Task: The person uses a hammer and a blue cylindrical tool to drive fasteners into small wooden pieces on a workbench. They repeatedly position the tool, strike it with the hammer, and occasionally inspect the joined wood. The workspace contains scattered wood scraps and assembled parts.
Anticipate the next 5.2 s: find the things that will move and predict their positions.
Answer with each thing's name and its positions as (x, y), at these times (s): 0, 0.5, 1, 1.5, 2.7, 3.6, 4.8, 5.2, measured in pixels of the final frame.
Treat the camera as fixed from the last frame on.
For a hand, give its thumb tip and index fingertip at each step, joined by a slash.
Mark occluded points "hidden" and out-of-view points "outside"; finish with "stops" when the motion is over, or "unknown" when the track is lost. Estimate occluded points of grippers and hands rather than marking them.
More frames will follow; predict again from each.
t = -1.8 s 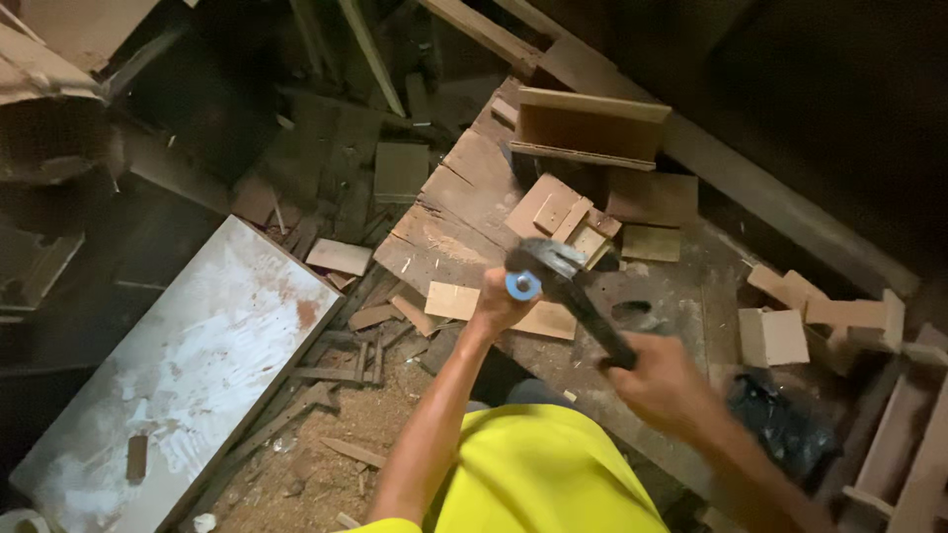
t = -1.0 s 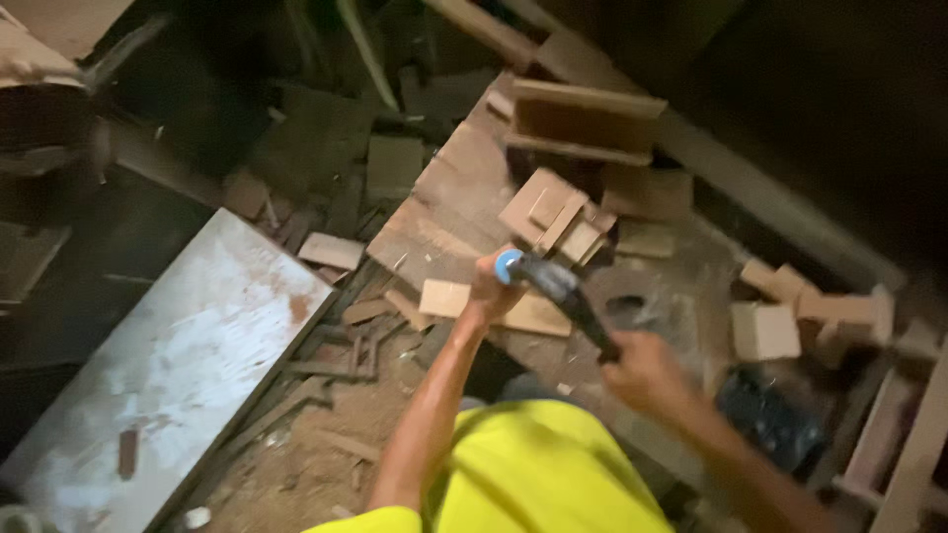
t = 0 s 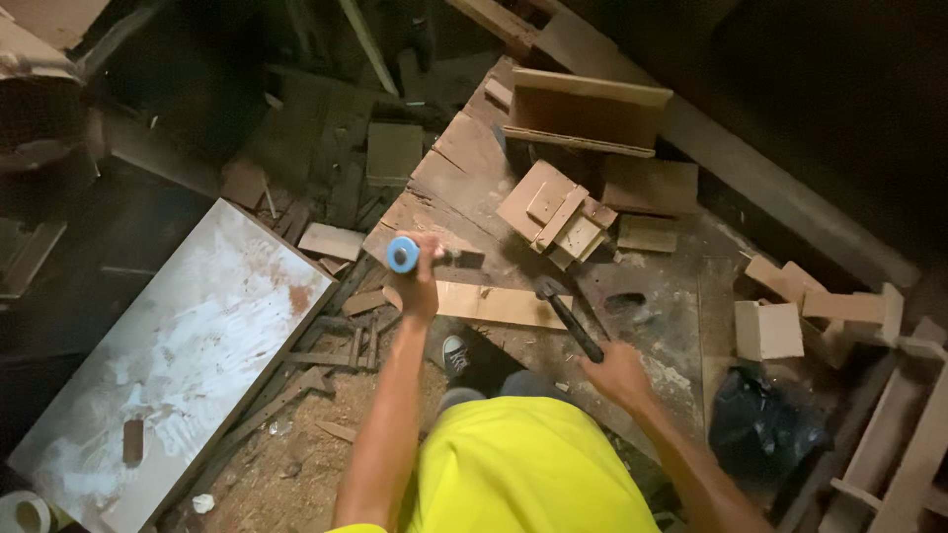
black claw hammer: (573, 326) (559, 456) stops
blue-handled chisel: (418, 256) (419, 274) (441, 271) (433, 273) (313, 366) stops
notched wooden plank: (486, 303) (485, 303) (480, 307) (500, 284) outside (343, 434) (303, 456) (274, 485)
left hand: (431, 241)/(428, 250) (368, 282)/(383, 282) (410, 274)/(420, 294) (425, 275)/(446, 290) (510, 346)/(516, 329) (515, 330)/(518, 301) (485, 336)/(487, 308) (501, 332)/(505, 300)
right hand: (580, 360)/(599, 372) (549, 341)/(548, 321) (512, 342)/(522, 302) (549, 339)/(563, 283) (545, 327)/(543, 300) (556, 307)/(511, 269) (561, 305)/(548, 260) (536, 325)/(510, 291)

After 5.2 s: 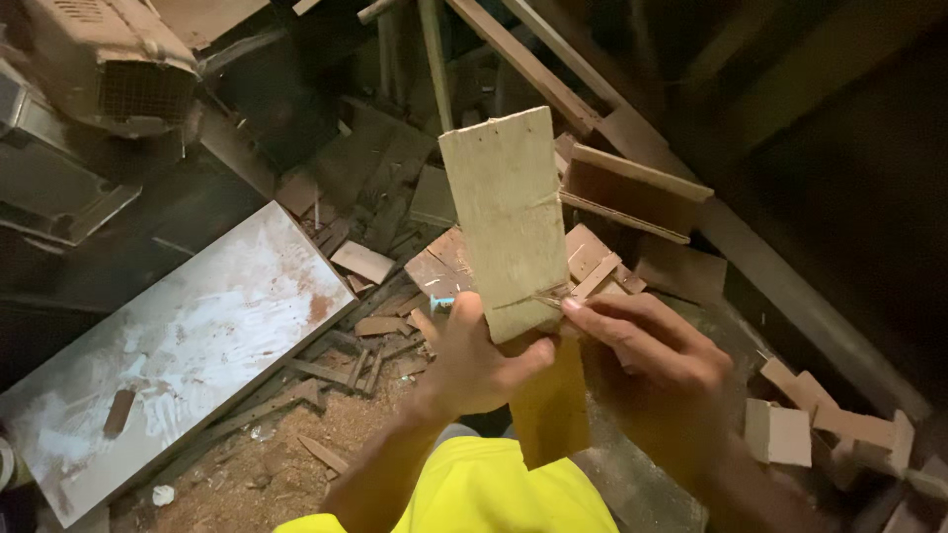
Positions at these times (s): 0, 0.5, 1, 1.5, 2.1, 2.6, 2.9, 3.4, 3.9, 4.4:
notched wooden plank: (524, 299) (525, 308) (527, 298) (539, 300) (537, 308) (543, 318) (534, 327) (537, 335) stops
left hand: (548, 344)/(555, 317) (538, 361)/(551, 327) (546, 349)/(552, 330) (558, 345)/(553, 324) (541, 352)/(549, 332) (546, 352)/(545, 335) (537, 358)/(547, 342) (535, 373)/(554, 358) (528, 385)/(551, 375) (520, 384)/(554, 366)
right hand: (584, 339)/(572, 302) (583, 345)/(581, 328) (577, 326)/(573, 290) (573, 321)/(573, 294) (566, 332)/(568, 303) (574, 347)/(573, 321) (569, 348)/(563, 319) (596, 367)/(573, 341) (592, 384)/(571, 356) (588, 375)/(569, 358)

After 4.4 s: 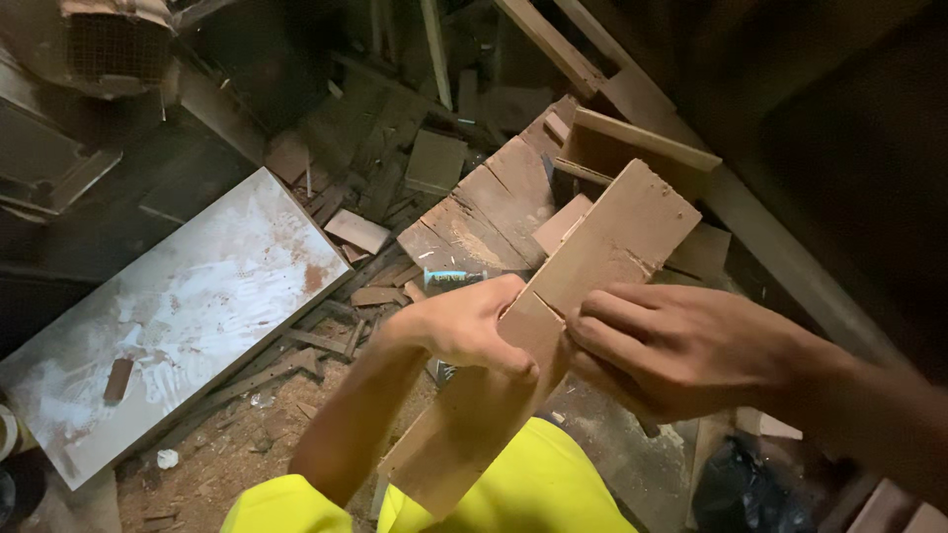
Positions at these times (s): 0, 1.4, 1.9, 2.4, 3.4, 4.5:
notched wooden plank: (542, 321) (495, 310) (512, 303) (525, 306) (526, 288) (544, 338)
left hand: (523, 366)/(559, 346) (497, 350)/(517, 312) (519, 348)/(533, 313) (530, 348)/(546, 325) (549, 323)/(553, 303) (495, 330)/(484, 336)
right hand: (596, 358)/(576, 340) (649, 220)/(653, 212) (574, 319)/(584, 307) (565, 327)/(555, 301) (591, 311)/(586, 297) (603, 343)/(627, 330)

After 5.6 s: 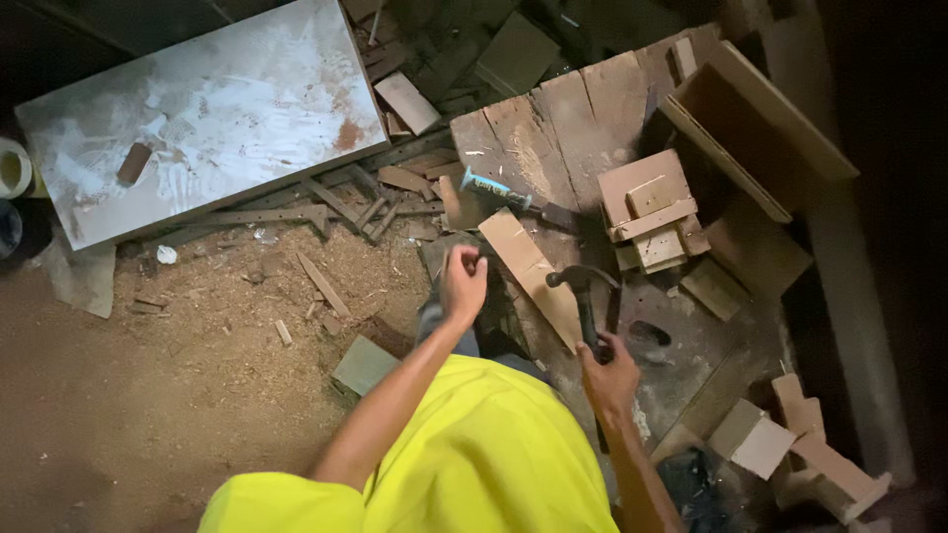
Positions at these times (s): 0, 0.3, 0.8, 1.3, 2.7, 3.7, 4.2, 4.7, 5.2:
black claw hammer: (588, 329) (604, 327) (633, 322) (648, 323) (648, 334) hidden hidden outside (733, 442)
blue-handled chisel: (521, 201) (521, 201) (510, 202) (530, 195) (557, 254) (560, 249) (560, 225) (575, 210) (571, 207)
left hand: (484, 259)/(475, 253) (477, 203)/(476, 164) (489, 174)/(470, 165) (554, 202)/(551, 204) (589, 273)/(556, 267) (590, 262)/(564, 261) (592, 232)/(564, 234) (608, 226)/(599, 197) (601, 218)/(591, 207)
right hand: (580, 342)/(599, 332) (585, 352)/(600, 343) (575, 360)/(587, 352) (579, 356)/(591, 347) (580, 357)/(590, 348) (617, 339)/(623, 329) (616, 342)/(624, 334) (652, 325)/(674, 300) (639, 293)/(654, 284)

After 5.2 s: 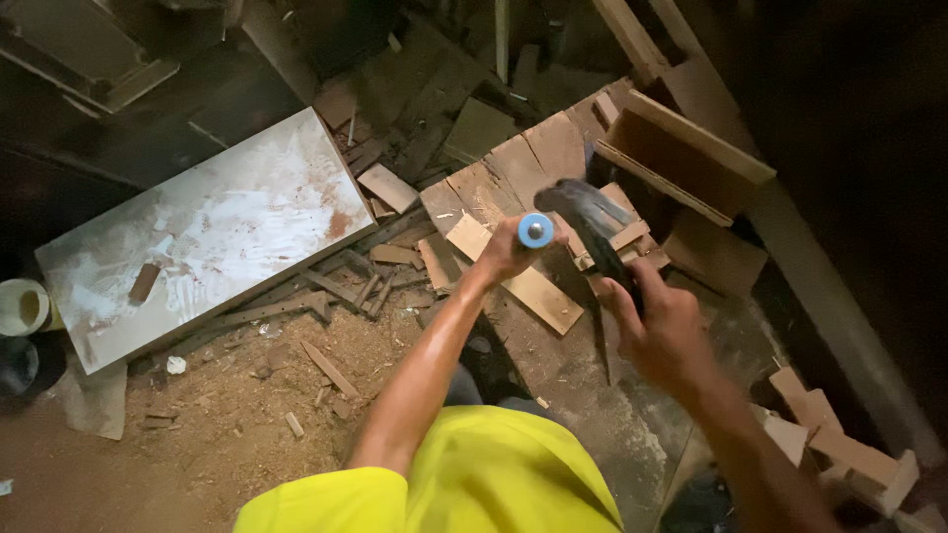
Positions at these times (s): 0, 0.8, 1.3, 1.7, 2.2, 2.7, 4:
black claw hammer: (609, 261) (583, 254) (582, 239) (582, 245) (591, 244) (593, 242) (606, 241)
left hand: (562, 239)/(552, 232) (559, 234)/(554, 227) (555, 230)/(540, 221) (562, 225)/(548, 187) (557, 224)/(537, 179) (559, 229)/(542, 184) (566, 236)/(556, 218)
right hand: (600, 283)/(613, 276) (585, 278)/(605, 274) (587, 265)/(599, 268) (584, 269)/(599, 272) (593, 278)/(604, 280) (597, 272)/(608, 272) (611, 272)/(619, 262)

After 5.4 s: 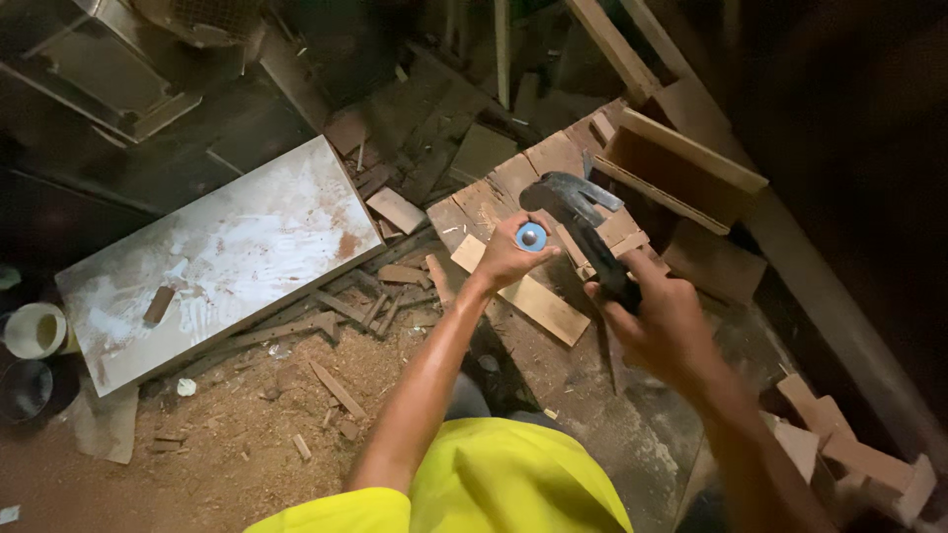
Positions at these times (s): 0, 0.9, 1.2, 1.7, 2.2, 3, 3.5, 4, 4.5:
black claw hammer: (601, 258) (583, 264) (598, 261) (583, 278) (586, 262) (576, 275) (579, 269) (594, 260) (592, 266)
right hand: (591, 294)/(611, 281) (587, 299)/(600, 290) (595, 292)/(607, 280) (585, 301)/(597, 293) (593, 297)/(599, 294) (586, 303)/(594, 295) (590, 299)/(598, 294) (600, 299)/(606, 292) (589, 295)/(592, 296)

